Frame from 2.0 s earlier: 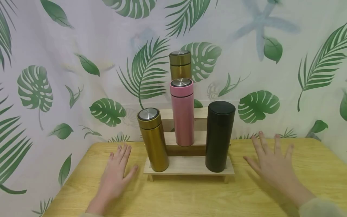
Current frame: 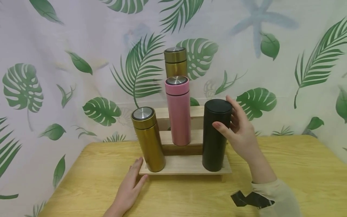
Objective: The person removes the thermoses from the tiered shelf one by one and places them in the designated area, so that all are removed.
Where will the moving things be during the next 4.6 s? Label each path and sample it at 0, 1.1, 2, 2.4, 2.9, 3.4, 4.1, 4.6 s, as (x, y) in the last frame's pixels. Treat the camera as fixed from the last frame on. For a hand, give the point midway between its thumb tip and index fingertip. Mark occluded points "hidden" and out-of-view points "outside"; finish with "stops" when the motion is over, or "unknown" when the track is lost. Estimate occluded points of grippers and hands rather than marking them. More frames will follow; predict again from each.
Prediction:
black thermos: (216, 136) (259, 131) (276, 129) stops
right hand: (223, 111) (264, 103) (282, 106) (282, 106) (278, 101) (222, 103) (186, 90) (179, 93)

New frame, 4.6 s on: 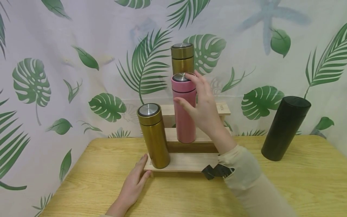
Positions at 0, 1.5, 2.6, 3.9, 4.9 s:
pink thermos: (185, 109) (204, 116) (257, 123) (247, 127) (246, 125)
right hand: (185, 90) (218, 104) (260, 96) (251, 105) (204, 81)

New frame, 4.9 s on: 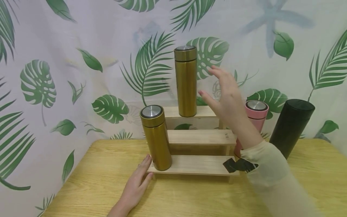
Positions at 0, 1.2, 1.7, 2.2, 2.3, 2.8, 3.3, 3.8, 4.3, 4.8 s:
gold thermos: (187, 82) (187, 84) (187, 93) (211, 114) (218, 120) (262, 137) (284, 145) (292, 150) stops
right hand: (207, 83) (189, 64) (188, 74) (210, 85) (217, 90) (256, 105) (280, 114) (290, 121) (293, 122) (294, 122)

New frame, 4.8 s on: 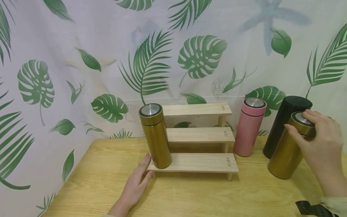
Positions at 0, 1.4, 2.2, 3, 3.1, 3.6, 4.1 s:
gold thermos: (156, 136) (156, 136) (156, 137) (159, 137) (159, 137) (164, 141) (171, 141)
right hand: (292, 119) (200, 119) (151, 112) (154, 117) (155, 117) (164, 122) (177, 125)

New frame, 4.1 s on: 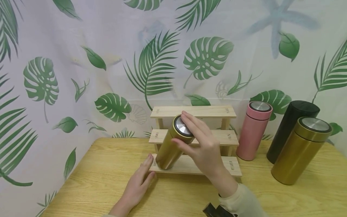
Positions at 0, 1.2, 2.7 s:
gold thermos: (174, 143) (240, 140) (258, 148)
right hand: (182, 126) (240, 109) (257, 119)

